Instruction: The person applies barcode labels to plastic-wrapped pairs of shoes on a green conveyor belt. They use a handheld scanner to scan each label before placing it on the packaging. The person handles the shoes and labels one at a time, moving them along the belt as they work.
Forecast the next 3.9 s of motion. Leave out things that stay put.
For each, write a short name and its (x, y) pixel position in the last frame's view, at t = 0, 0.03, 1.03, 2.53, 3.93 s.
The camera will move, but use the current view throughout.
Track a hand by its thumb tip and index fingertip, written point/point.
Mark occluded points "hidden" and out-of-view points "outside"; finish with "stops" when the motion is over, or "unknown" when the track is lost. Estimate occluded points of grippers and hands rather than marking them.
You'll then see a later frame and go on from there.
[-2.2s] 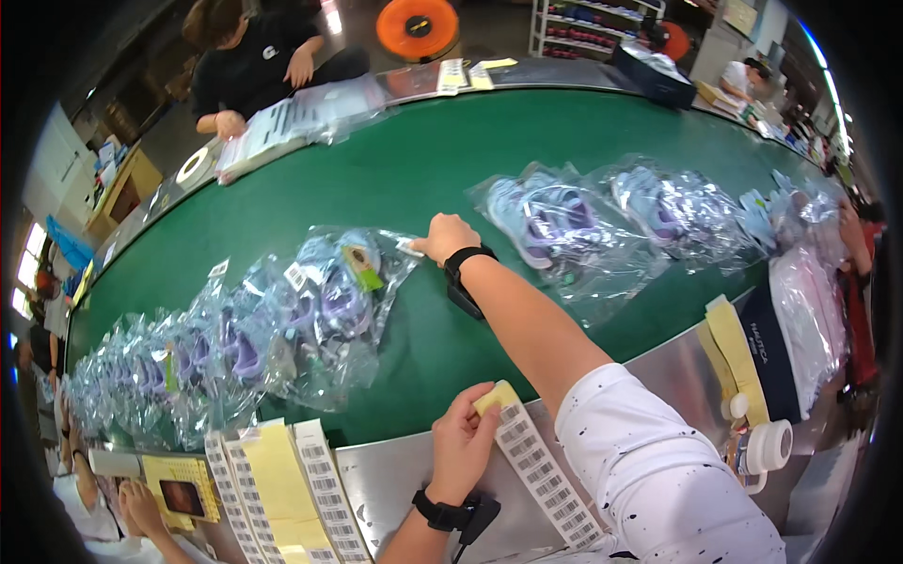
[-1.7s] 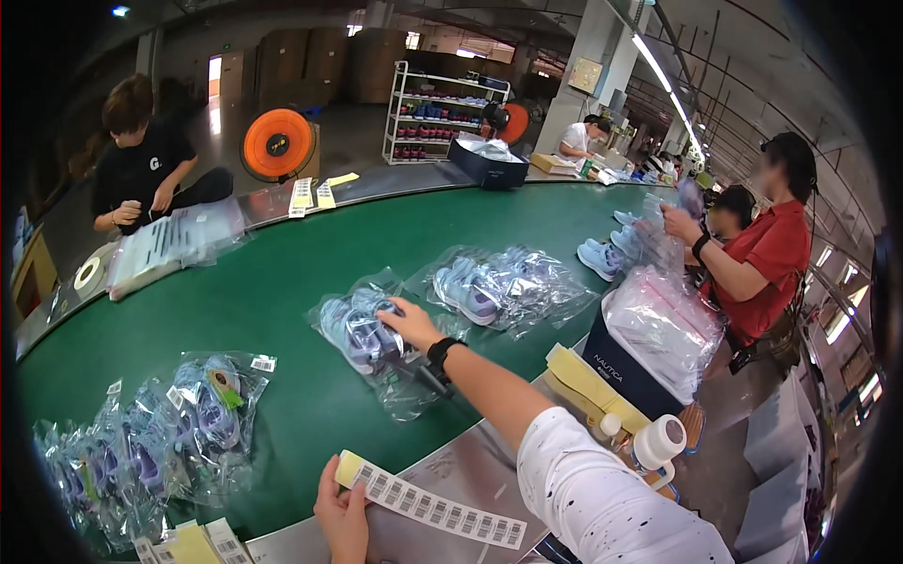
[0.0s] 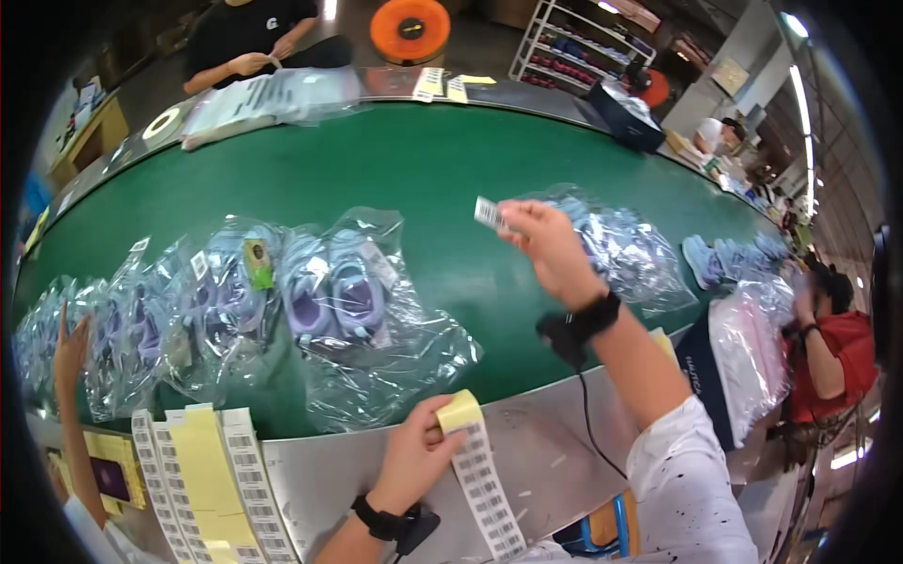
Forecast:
barcode label strip with yellow backing: (480, 477) (480, 474) (497, 462) (490, 438) (512, 454)
small white barcode label: (490, 213) (483, 202) (379, 211) (368, 221) (368, 221)
left hand: (460, 437)/(448, 401) (463, 437)/(451, 402) (481, 433)/(470, 398) (480, 420)/(484, 403) (488, 430)/(476, 392)
right hand: (497, 230)/(492, 231) (492, 209)/(487, 210) (386, 210)/(389, 200) (500, 408)/(497, 402) (440, 212)/(438, 215)

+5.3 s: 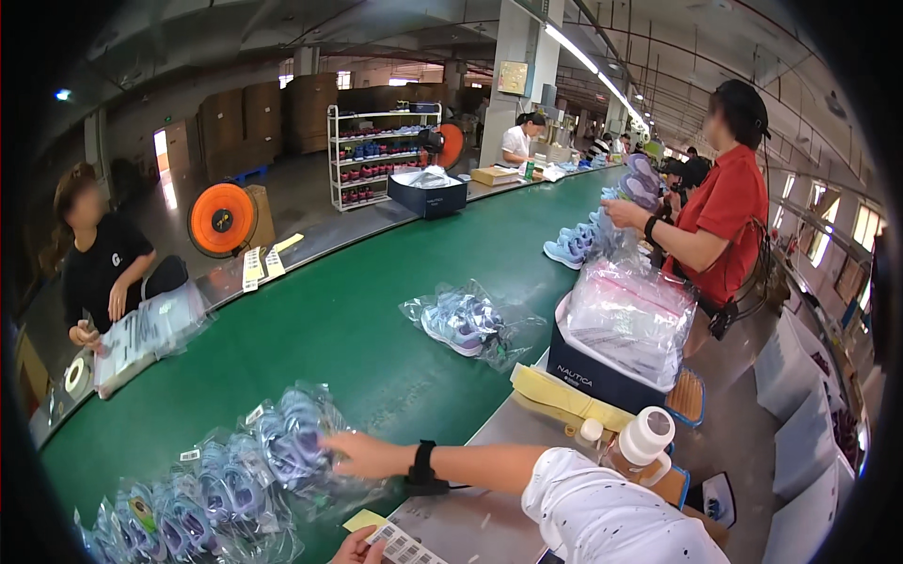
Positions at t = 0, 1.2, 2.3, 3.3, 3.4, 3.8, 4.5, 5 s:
barcode label strip with yellow backing: (395, 541) outside (424, 549) (420, 548) (425, 536) (417, 536) (425, 528) (439, 522)
bagged pair of blue shoes: (299, 440) (256, 480) stops
bagged pair of blue shoes: (460, 323) (460, 323) (460, 323) (460, 323) (436, 343) (375, 386) (318, 435) (318, 435)
small white barcode label: hidden hidden (296, 403) (290, 425) (290, 425) (290, 425) hidden hidden
left hand: (381, 544)/(377, 528) (397, 539)/(393, 530) (410, 541)/(388, 516) (403, 535)/(381, 512) (414, 528)/(392, 505) (409, 526)/(387, 504) (410, 517)/(405, 507) (422, 511)/(400, 492)
right hand: (337, 460)/(327, 439) (411, 528)/(409, 526) (314, 402)/(315, 405) (394, 330)/(395, 323) (439, 320)/(443, 308) (392, 376)/(395, 355) (425, 507)/(421, 502) (431, 499)/(429, 497)

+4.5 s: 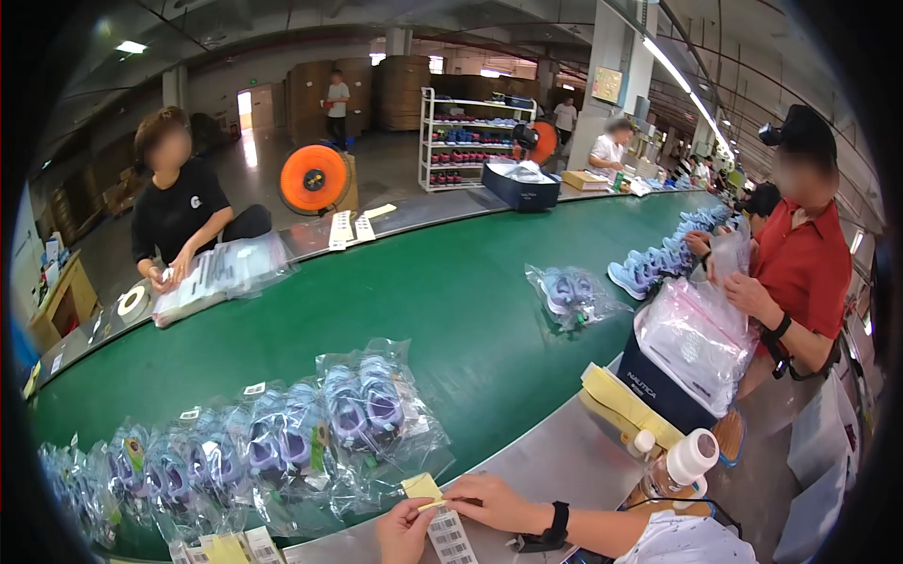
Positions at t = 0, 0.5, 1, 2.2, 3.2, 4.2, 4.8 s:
barcode label strip with yellow backing: (444, 527) (461, 525) (464, 513) (476, 504) (477, 488) (483, 504) (483, 503)
bagged pair of blue shoes: (569, 295) (569, 295) (569, 295) (569, 295) (542, 302) (399, 387) (399, 387)
small white barcode label: hidden hidden (410, 308) (390, 351) (347, 372) stops
left hand: (432, 512)/(430, 501) (446, 509)/(430, 483) (451, 509)/(431, 483) (463, 503)/(444, 478) (473, 489)/(454, 464) (473, 495)/(471, 486) (469, 492)/(468, 482)
right hand: (452, 505)/(449, 499) (462, 499)/(460, 496) (411, 328)/(427, 309) (392, 353)/(397, 351) (526, 329)/(541, 327) (486, 479)/(481, 476) (484, 476)/(479, 476)

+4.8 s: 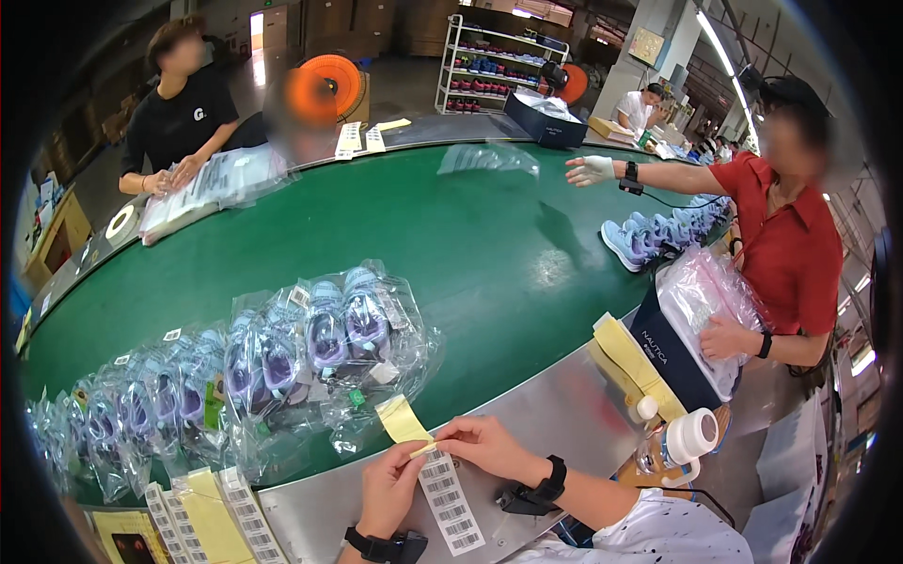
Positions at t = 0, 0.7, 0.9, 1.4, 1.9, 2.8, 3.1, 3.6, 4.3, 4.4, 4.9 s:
barcode label strip with yellow backing: (437, 477) (442, 459) (450, 449) (446, 447) (453, 441) (465, 432) (474, 459) (466, 440) (442, 433) (448, 439) (453, 428)
bagged pair of blue shoes: (348, 326) (348, 326) (348, 326) (348, 326) (348, 326) (348, 326) (320, 331) (282, 315) stops
small white barcode label: hidden hidden (467, 385) (392, 245) (402, 254) (375, 282) (375, 282) (375, 282) hidden hidden hidden
left hand: (422, 460)/(422, 448) (436, 459)/(422, 425) (442, 456)/(425, 421) (441, 450)/(425, 422) (446, 453)/(432, 424) (455, 445)/(442, 417) (476, 433)/(472, 423) (469, 429)/(464, 419) (441, 420)/(441, 413) (446, 419)/(445, 411) (463, 417)/(450, 396)
right hand: (442, 443)/(437, 441) (454, 435)/(456, 432) (483, 374)/(481, 367) (381, 276)/(394, 253) (412, 253)/(413, 249) (383, 279)/(391, 268) (346, 356)/(354, 304) (352, 311)/(348, 291) (495, 344)/(490, 346) (495, 344)/(491, 346) (497, 332)/(492, 337)

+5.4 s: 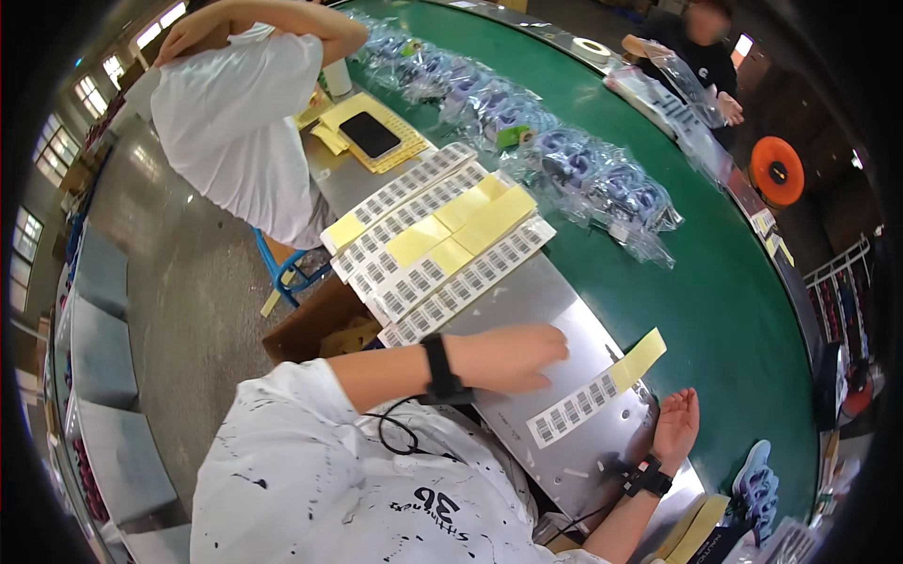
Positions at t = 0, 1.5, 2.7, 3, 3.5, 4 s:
left hand: (542, 382)/(560, 357) (378, 300)/(392, 292) (337, 260)/(352, 265) (343, 230)/(353, 239) (329, 231)/(338, 231) (350, 240)/(342, 209)

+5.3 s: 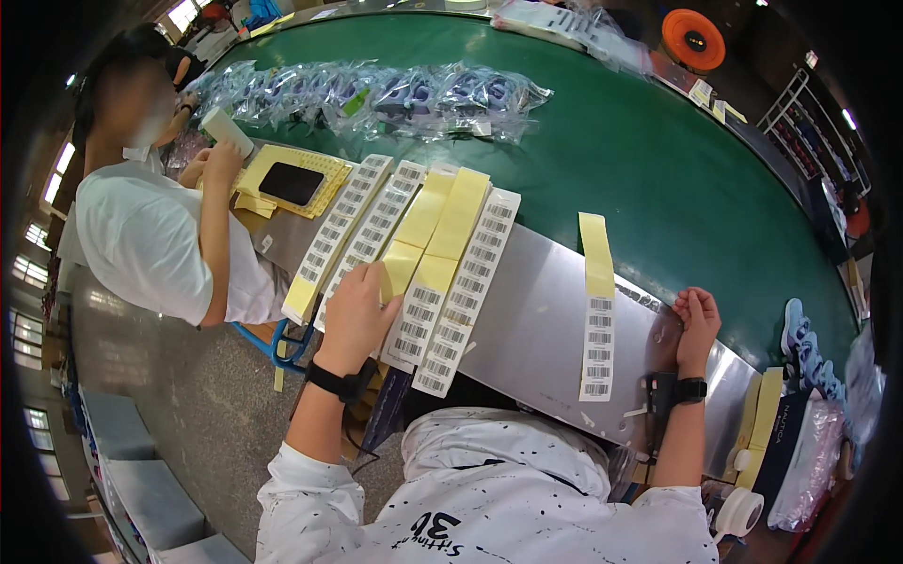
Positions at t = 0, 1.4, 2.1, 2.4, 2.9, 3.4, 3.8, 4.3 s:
barcode label strip with yellow backing: (600, 306) (600, 306) (600, 306) (600, 306) (600, 306) (596, 311) (590, 304) (642, 294)
bagged pair of blue shoes: hidden (761, 316) (761, 316) (748, 303) (728, 232) (718, 222) stops
left hand: (395, 297)/(382, 273) (426, 307)/(418, 278) (418, 304)/(409, 269) (464, 364)/(478, 340) (473, 341)/(479, 314) (474, 324)/(480, 303) (486, 328)/(484, 310) (635, 287)/(625, 295)
right hand: (694, 292)/(688, 289) (681, 294)/(675, 293) (695, 305)/(698, 302) (709, 342)/(742, 304) (685, 232)/(709, 215) (601, 292)/(599, 273) (603, 279)/(598, 266) (667, 281)/(658, 262)

